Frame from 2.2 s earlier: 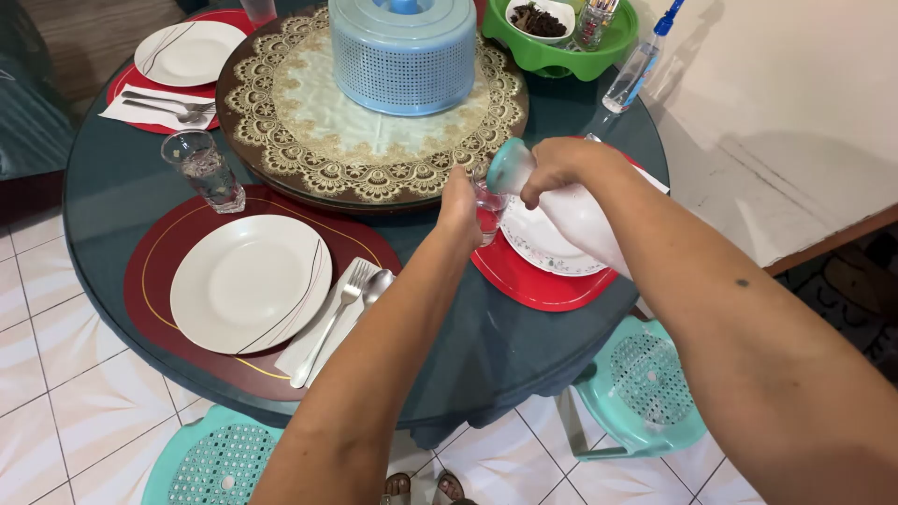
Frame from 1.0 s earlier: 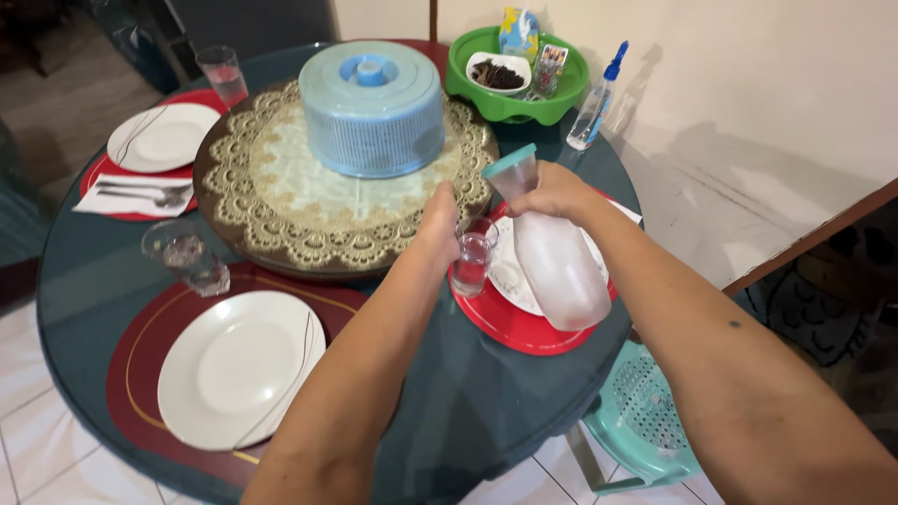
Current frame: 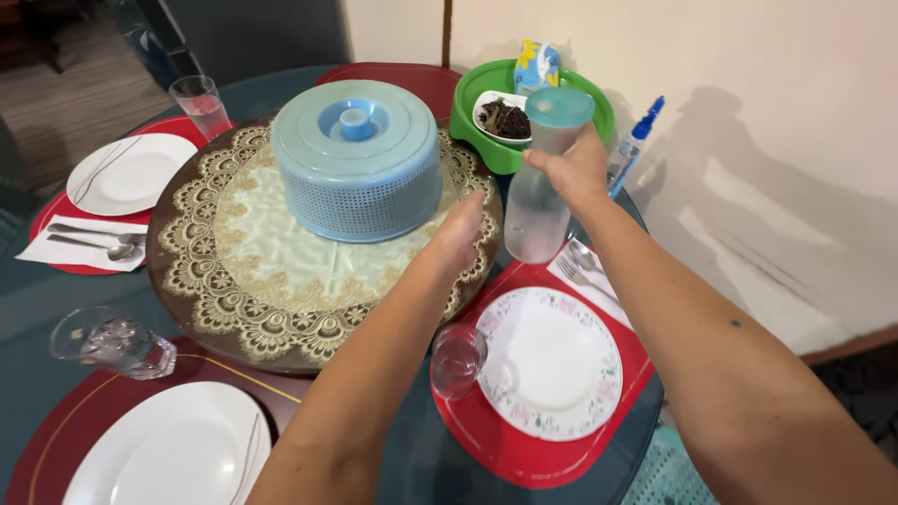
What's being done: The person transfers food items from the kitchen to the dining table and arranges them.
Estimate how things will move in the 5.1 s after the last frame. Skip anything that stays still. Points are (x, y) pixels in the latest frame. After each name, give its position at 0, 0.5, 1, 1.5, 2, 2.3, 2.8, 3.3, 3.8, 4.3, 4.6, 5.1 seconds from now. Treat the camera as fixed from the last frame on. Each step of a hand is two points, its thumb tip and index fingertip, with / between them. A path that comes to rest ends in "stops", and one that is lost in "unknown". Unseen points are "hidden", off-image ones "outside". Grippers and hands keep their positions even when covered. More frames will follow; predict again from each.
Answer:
frosted water carafe with teal lid: (543, 185) (495, 136) (485, 124) stops
round light blue food cover: (358, 159) (358, 159) (358, 159) (358, 159) (371, 151) (376, 155) (380, 154) (331, 105) (252, 114) (101, 223) outside outside
left hand: (481, 192)/(473, 201) (458, 183)/(451, 193) (453, 185)/(447, 199) (431, 202)/(422, 210) (340, 204)/(339, 219) (339, 205)/(349, 218) (344, 200)/(368, 200) (297, 175)/(305, 180) (224, 223)/(236, 215) (87, 377)/(129, 331) outside outside
right hand: (527, 154)/(559, 119) (477, 115)/(501, 85) (467, 107)/(498, 71) (481, 145)/(510, 116) (371, 189)/(378, 129) (372, 215)/(373, 133) (374, 209)/(368, 139) (335, 182)/(316, 96) (287, 226)/(234, 131) (191, 373)/(66, 282) outside unknown

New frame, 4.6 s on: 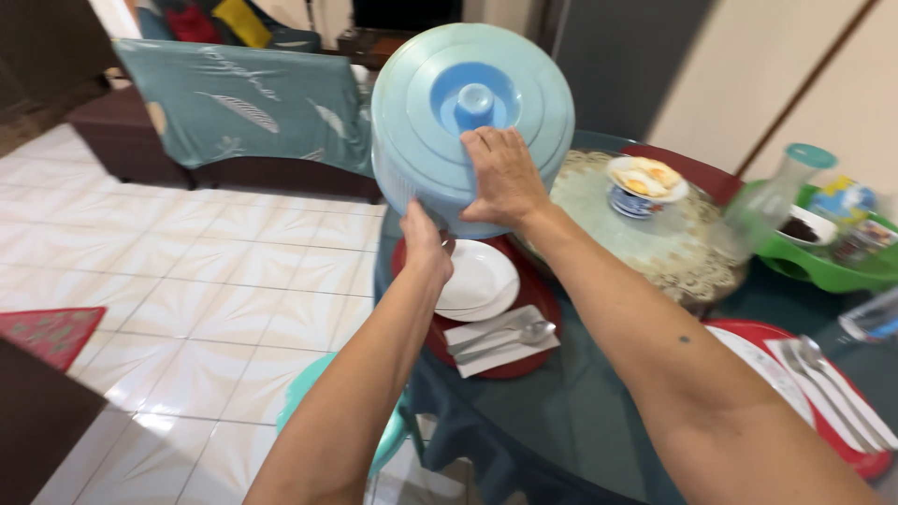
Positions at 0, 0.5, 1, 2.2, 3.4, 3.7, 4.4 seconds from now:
round light blue food cover: (471, 129) (290, 143) (182, 180) (50, 110) outside outside outside
left hand: (410, 199)/(422, 203) (247, 214)/(271, 215) (138, 238)/(175, 241) (24, 123)/(16, 167) outside outside outside
right hand: (465, 210)/(464, 139) (295, 223)/(277, 146) (181, 245)/(166, 172) (64, 152)/(42, 104) outside outside outside

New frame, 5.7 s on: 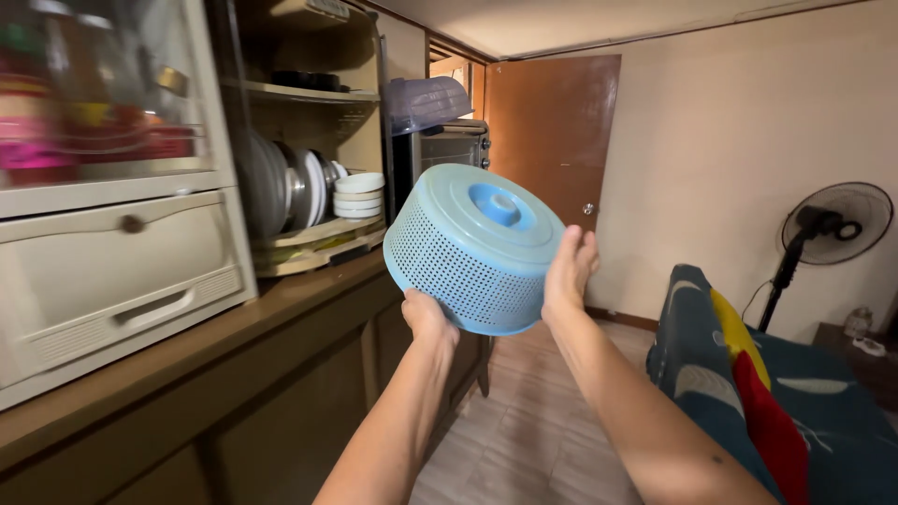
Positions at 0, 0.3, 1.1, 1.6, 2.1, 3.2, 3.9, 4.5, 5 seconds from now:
round light blue food cover: (477, 250) (478, 194) (486, 138) (489, 126) (487, 124) (466, 99) (439, 92) (428, 102) (417, 104)
purple rectangular mesh food cover: (427, 104) (427, 104) (427, 104) (427, 104) (426, 100) (414, 60) (435, 60) (427, 78) (436, 87)
left hand: (409, 291)/(426, 280) (422, 240)/(435, 227) (421, 166)/(426, 165) (386, 134)/(389, 134) (376, 125)/(368, 126) (378, 54)/(377, 49) (394, 63)/(399, 61) (394, 81)/(400, 79) (398, 93)/(401, 88)
right hand: (576, 228)/(591, 233) (566, 214)/(559, 232) (534, 175)/(521, 166) (533, 160)/(521, 153) (526, 159)/(514, 149) (510, 122)/(507, 113) (466, 110)/(465, 102) (443, 107)/(445, 107) (437, 105)/(436, 106)

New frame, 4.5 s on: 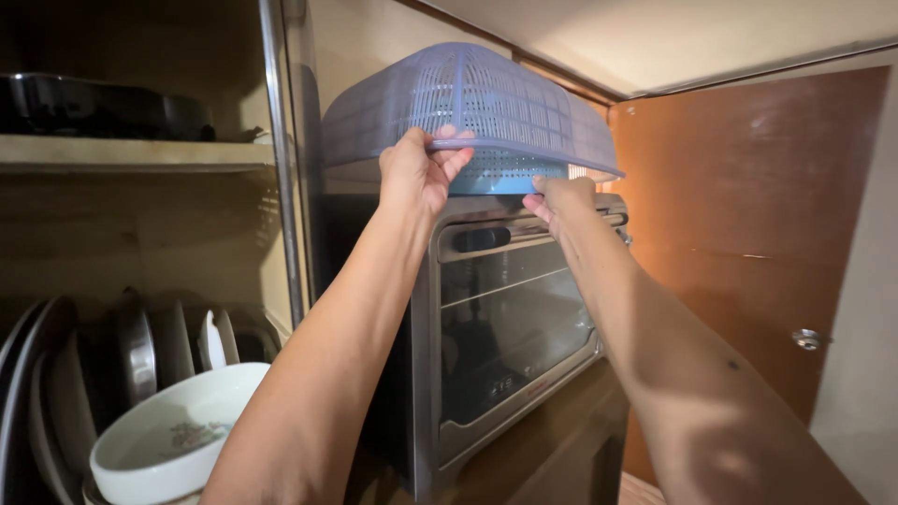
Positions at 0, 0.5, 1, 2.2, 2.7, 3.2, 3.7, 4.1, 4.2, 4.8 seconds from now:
round light blue food cover: (505, 171) (483, 174) (474, 157) hidden hidden hidden hidden hidden hidden hidden
purple rectangular mesh food cover: (474, 115) (486, 135) (502, 144) (541, 159) hidden hidden hidden hidden hidden hidden
left hand: (424, 132)/(440, 128) (429, 156)/(439, 145) (407, 183)/(418, 181) (281, 277)/(279, 298) unknown
right hand: (536, 179)/(539, 178) (524, 176)/(521, 176) (520, 190)/(527, 176) (394, 224)/(384, 252) outside unknown

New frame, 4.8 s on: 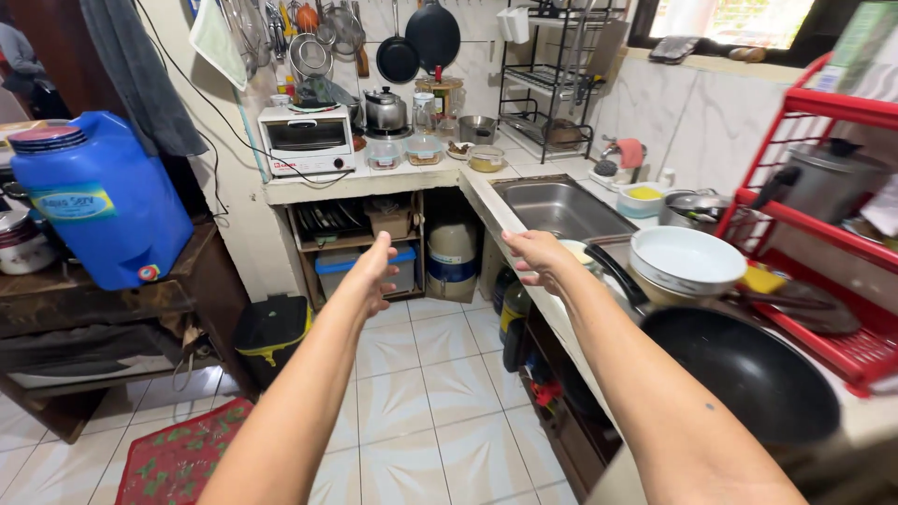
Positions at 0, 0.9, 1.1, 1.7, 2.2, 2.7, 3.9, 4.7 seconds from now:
round clear lid with purple rim: (487, 153) (487, 153) (487, 153) (487, 153) (487, 153) (491, 152) (527, 130) (526, 153)
left hand: (384, 235)/(396, 253) (407, 176)/(410, 192) (415, 169)/(417, 186) (455, 160)/(455, 176) (480, 165)/(479, 178) (488, 179)/(484, 188) (527, 157)/(533, 150) (524, 176)/(532, 175)
right hand: (504, 233)/(507, 243) (491, 180)/(500, 190) (498, 174)/(507, 185) (515, 167)/(527, 180) (519, 176)/(529, 190) (516, 175)/(516, 188) (587, 173)/(582, 181) (570, 212)/(573, 209)

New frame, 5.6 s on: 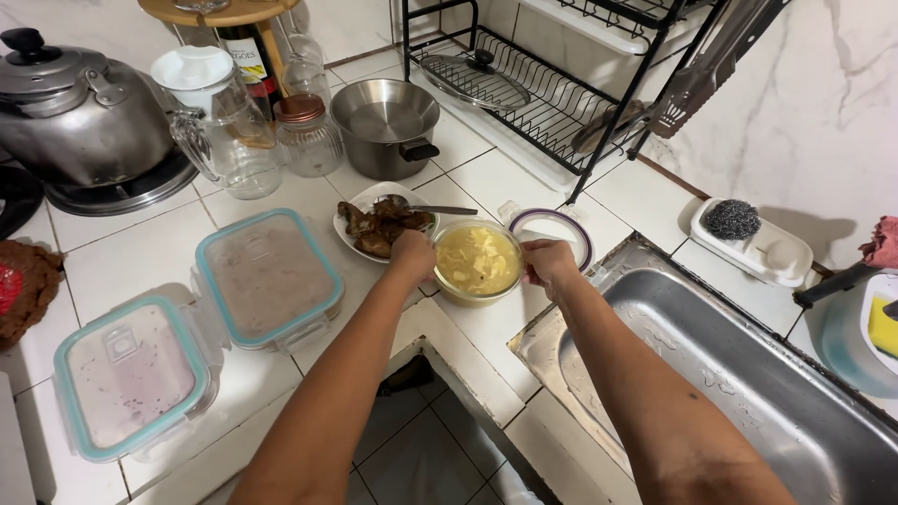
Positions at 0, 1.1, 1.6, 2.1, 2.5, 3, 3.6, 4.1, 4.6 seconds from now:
round clear lid with purple rim: (553, 237) (553, 237) (553, 237) (553, 237) (553, 237) (577, 259) (582, 266) (571, 313) (523, 380)
round glass bowl of yellow soup: (477, 262) (566, 226) (552, 241) (557, 245) (554, 247) (557, 251) (560, 244) (546, 239) (481, 240)
left hand: (433, 253)/(432, 256) (516, 206)/(519, 207) (506, 224)/(512, 225) (513, 219)/(510, 228) (516, 222)/(517, 224) (517, 223)/(516, 222) (514, 214)/(516, 219) (494, 214)/(497, 219) (418, 223)/(426, 226)
right hand: (522, 253)/(518, 249) (615, 222)/(612, 220) (598, 239)/(595, 237) (617, 229)/(600, 247) (613, 235)/(587, 251) (612, 241)/(589, 251) (620, 229)/(595, 243) (612, 221)/(586, 239) (543, 211)/(521, 234)

